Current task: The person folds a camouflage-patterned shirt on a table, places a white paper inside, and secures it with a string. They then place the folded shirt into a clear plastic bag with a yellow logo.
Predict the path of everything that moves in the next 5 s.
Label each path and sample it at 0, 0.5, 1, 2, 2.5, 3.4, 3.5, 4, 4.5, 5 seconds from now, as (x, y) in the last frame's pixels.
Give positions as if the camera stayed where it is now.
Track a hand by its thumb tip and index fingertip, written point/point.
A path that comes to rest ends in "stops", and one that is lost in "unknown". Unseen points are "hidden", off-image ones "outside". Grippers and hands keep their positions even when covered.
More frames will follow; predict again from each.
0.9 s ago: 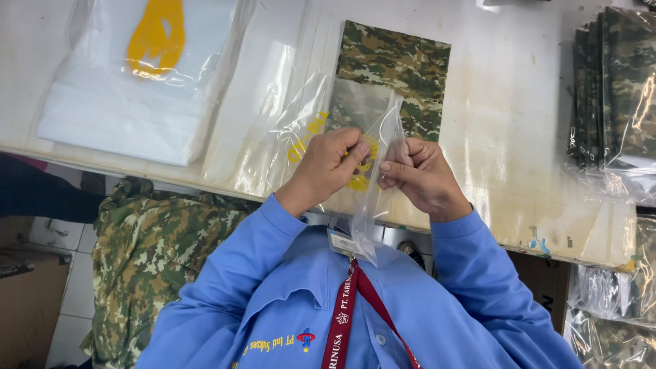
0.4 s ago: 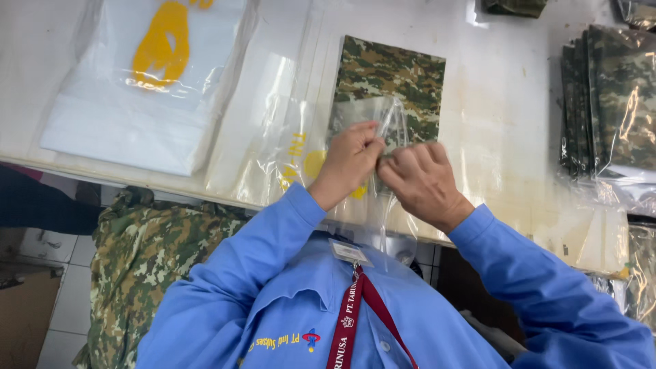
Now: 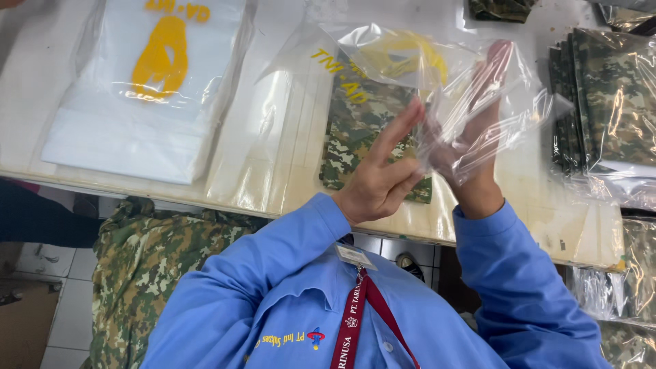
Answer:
clear plastic bag with yellow logo: (410, 84) (365, 120) (376, 117) outside (378, 17) (390, 35) (390, 34) (385, 32) (392, 37) (401, 106)
folded camouflage shirt: (379, 125) (379, 125) (379, 125) (379, 125) (379, 125) (392, 149) (391, 148) (381, 149) (386, 157) (386, 157)
left hand: (417, 166)/(415, 153) (366, 224)/(360, 225) (350, 188)/(325, 150) (376, 67)/(375, 19) (384, 125)/(386, 92) (437, 84)/(439, 61) (436, 76)/(436, 72) (441, 74)/(441, 77) (358, 87)/(363, 60) (342, 174)/(341, 176)
right hand: (423, 122)/(447, 91) (357, 183)/(358, 169) (388, 212)/(411, 178) (393, 49)/(417, 12) (399, 88)/(412, 45) (456, 97)/(454, 94) (453, 94)/(452, 89) (437, 99)/(433, 95) (446, 98)/(448, 94) (449, 201)/(450, 201)

